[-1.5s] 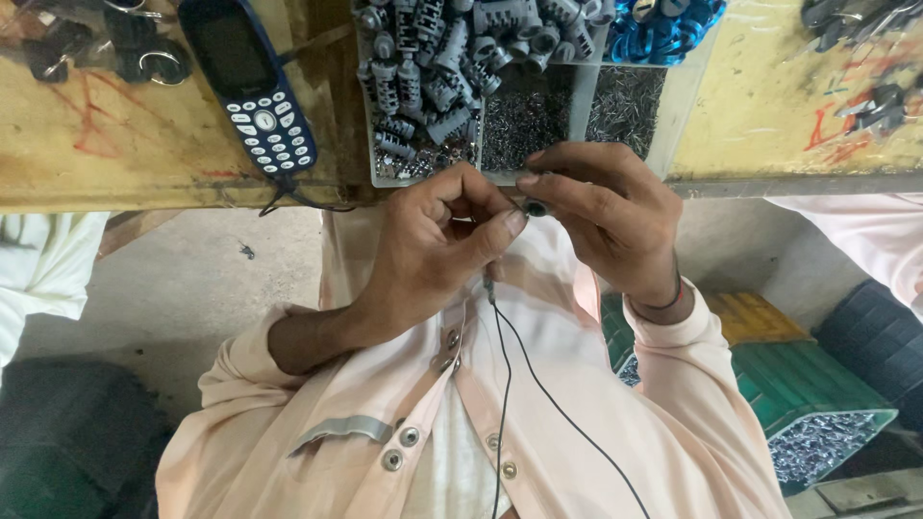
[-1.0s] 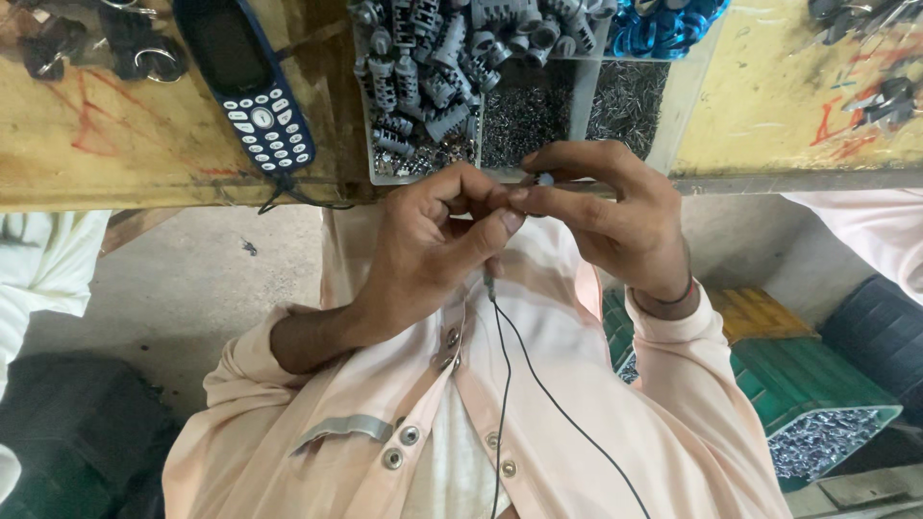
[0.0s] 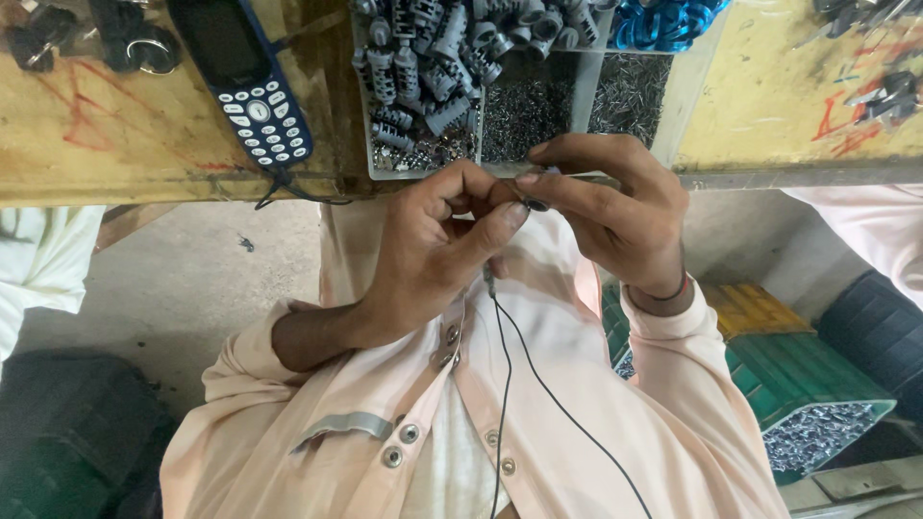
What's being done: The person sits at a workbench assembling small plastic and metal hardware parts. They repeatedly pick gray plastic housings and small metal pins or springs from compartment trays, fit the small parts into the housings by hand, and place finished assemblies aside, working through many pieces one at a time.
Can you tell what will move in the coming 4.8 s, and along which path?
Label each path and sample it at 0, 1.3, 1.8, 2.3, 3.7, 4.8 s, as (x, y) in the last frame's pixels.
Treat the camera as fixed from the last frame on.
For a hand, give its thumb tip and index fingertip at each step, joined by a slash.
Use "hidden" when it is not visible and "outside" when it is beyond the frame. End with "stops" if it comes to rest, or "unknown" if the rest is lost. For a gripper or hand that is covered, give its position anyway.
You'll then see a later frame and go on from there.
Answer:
gray lock cylinder: (539, 195) (525, 216) (530, 203) (542, 198) (588, 274) (542, 230)
blue metal cap: hidden hidden hidden hidden (645, 94) (554, 231)
left hand: (516, 212)/(509, 213) (506, 216)/(495, 210) (526, 245)/(523, 206) (537, 209)/(536, 185) (574, 271)/(577, 256) (534, 251)/(522, 218)
right hand: (542, 181)/(530, 174) (527, 212)/(548, 199) (531, 212)/(554, 195) outside/(771, 2) (648, 93)/(673, 91) (573, 236)/(602, 220)

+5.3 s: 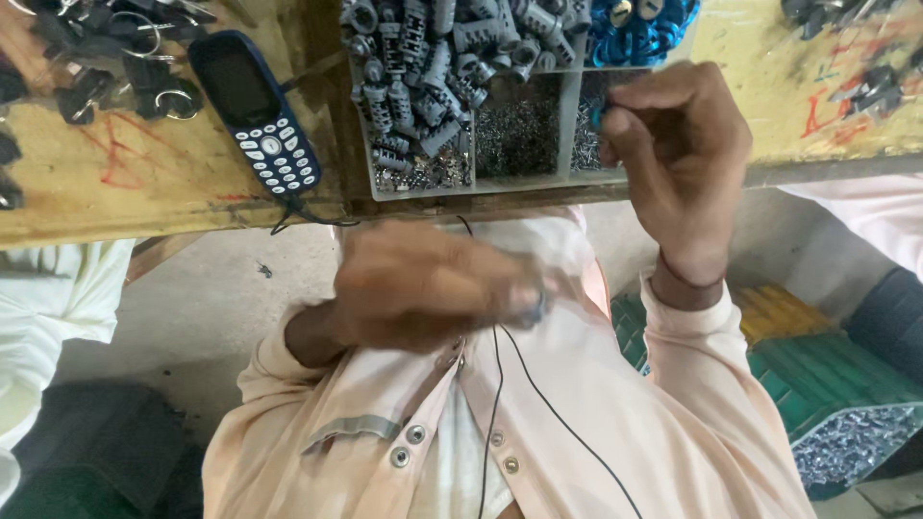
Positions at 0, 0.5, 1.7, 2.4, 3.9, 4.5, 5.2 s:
gray lock cylinder: (535, 306) (535, 256) (538, 203) (556, 221) (542, 222) (722, 43) (722, 43)
blue metal cap: (598, 114) (550, 246) (586, 193) (560, 232) (562, 222) (722, 62) (722, 62)
pair of black keys on a ring: hidden hidden hidden hidden (579, 221) (714, 94) (714, 94)
left hand: (507, 320)/(512, 305) (518, 261)/(506, 242) (522, 218)/(515, 221) (556, 237)/(555, 206) (550, 248)/(554, 193) (423, 187)/(426, 187) (462, 205)/(472, 183)
right hand: (607, 98)/(624, 91) (552, 243)/(574, 226) (595, 189)/(601, 168) (592, 210)/(581, 169) (595, 237)/(583, 162) (529, 165)/(527, 148) (525, 157)/(529, 139)

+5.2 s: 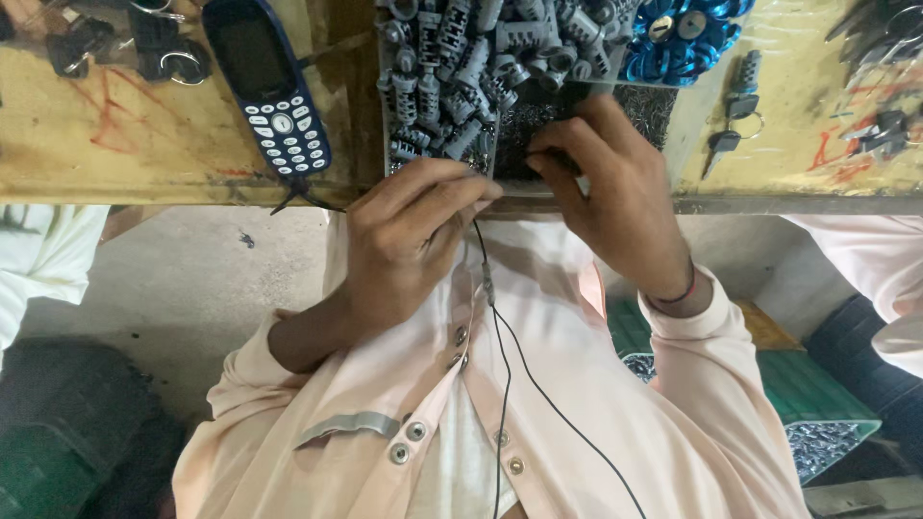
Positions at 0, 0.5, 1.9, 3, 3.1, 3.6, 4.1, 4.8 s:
small metal shutter piece: hidden (558, 184) (551, 205) (553, 217) (553, 211) (549, 212) (537, 219) (520, 229)
left hand: (474, 205)/(488, 184) (544, 188)/(553, 159) (542, 212)/(544, 190) (545, 221)/(547, 209) (545, 214)/(545, 199) (538, 217)/(544, 200) (514, 260)/(520, 246) (506, 232)/(507, 225)
right hand: (539, 161)/(546, 143) (572, 179)/(573, 174) (563, 194)/(604, 138) (655, 157)/(664, 153) (650, 182)/(663, 171) (560, 219)/(561, 208) (537, 252)/(537, 242) (546, 226)/(559, 163)

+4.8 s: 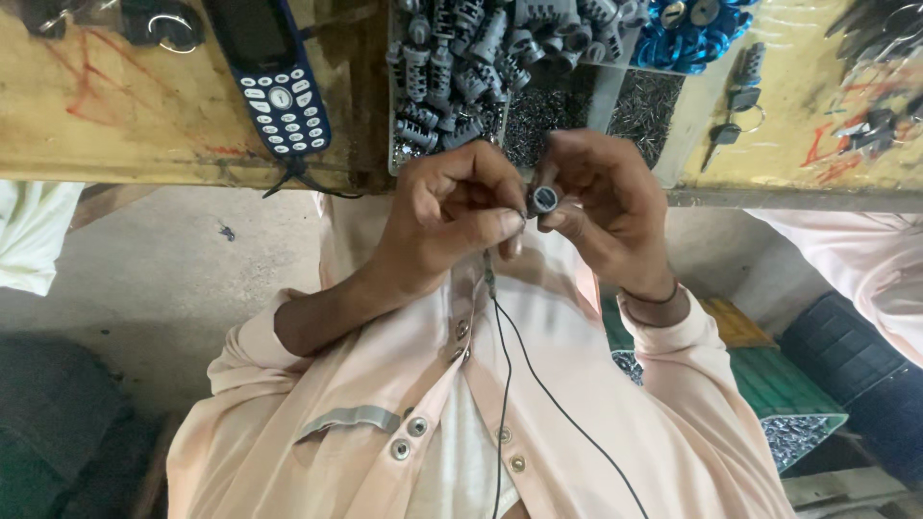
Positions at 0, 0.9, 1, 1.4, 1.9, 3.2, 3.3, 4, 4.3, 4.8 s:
gray lock cylinder: (753, 62) (753, 62) (753, 62) (753, 62) (753, 62) (738, 105) (745, 154) (553, 134) hidden hidden
blue metal cap: (750, 81) (750, 81) (750, 81) (750, 81) (750, 81) hidden hidden (554, 145) hidden hidden
pair of black keys on a ring: (737, 118) (737, 118) (737, 118) (737, 118) (737, 118) (762, 131) (771, 165) (576, 194) hidden hidden
gray lock cylinder: (544, 198) (564, 196) (556, 199) (548, 211) (559, 196) (569, 209) (574, 210) hidden hidden hidden
left hand: (511, 219)/(512, 213) (556, 232)/(550, 183) (552, 220)/(552, 188) (540, 221)/(549, 208) (537, 218)/(539, 216) (572, 234)/(583, 202) (571, 228)/(585, 202) (561, 235)/(558, 201) (500, 209)/(480, 199) (441, 178)/(448, 163)
right hand: (549, 216)/(565, 151) (556, 187)/(577, 145) (553, 216)/(570, 172) (688, 17)/(707, 19) (588, 212)/(580, 188) (729, 150)/(753, 132) (710, 198)/(757, 170) (554, 249)/(588, 172) (682, 90)/outside (546, 149)/(566, 137)

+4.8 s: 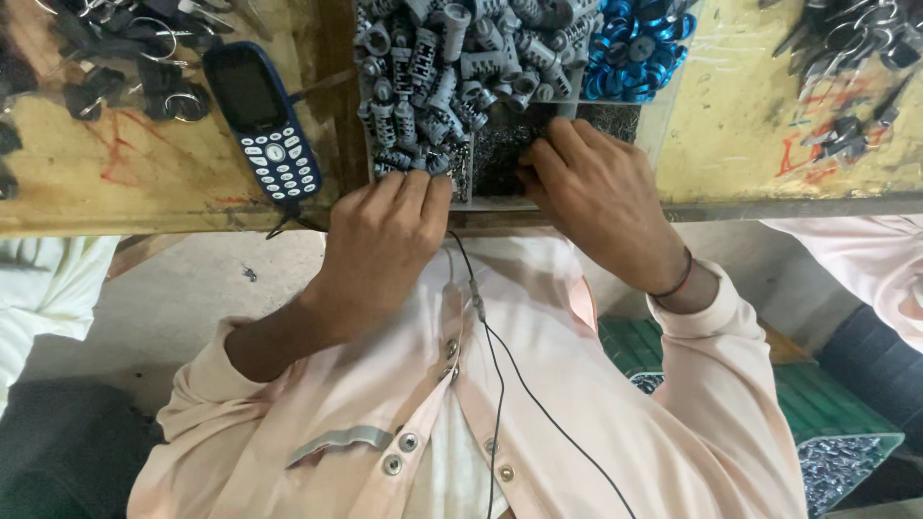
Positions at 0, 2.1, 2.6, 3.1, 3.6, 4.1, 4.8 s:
small metal shutter piece: hidden hidden hidden hidden (522, 223) (531, 230) (533, 238)
left hand: (427, 213)/(431, 199) (515, 215)/(518, 198) (522, 216)/(524, 202) (513, 226)/(514, 211) (510, 226)/(511, 215) (512, 236)/(523, 225) (515, 243)/(522, 228)

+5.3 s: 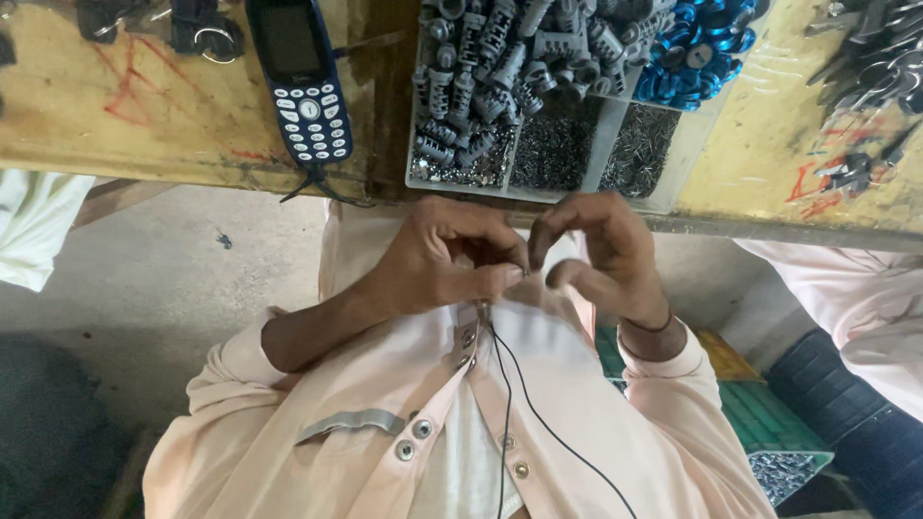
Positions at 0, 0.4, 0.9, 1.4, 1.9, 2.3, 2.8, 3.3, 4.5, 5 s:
gray lock cylinder: (475, 150) (504, 181) (543, 222) (541, 222) (541, 228) (532, 222) (529, 220) (536, 191) (566, 200) hidden
small metal shutter piece: (525, 272) (525, 304) (530, 239) hidden hidden hidden hidden hidden hidden hidden
left hand: (511, 275)/(517, 267) (510, 310)/(516, 299) (522, 245)/(515, 237) (526, 231)/(510, 229) (521, 236)/(510, 233) (515, 236)/(499, 232) (513, 233)/(498, 231) (530, 210)/(523, 200) (541, 230)/(551, 213) (575, 247)/(593, 211)
right hand: (530, 265)/(548, 227) (497, 183)/(476, 151) (537, 223)/(554, 200) (570, 218)/(536, 203) (557, 213)/(537, 204) (551, 211)/(529, 200) (547, 211)/(530, 197) (559, 214)/(546, 174) (613, 209)/(618, 187) (568, 241)/(574, 175)

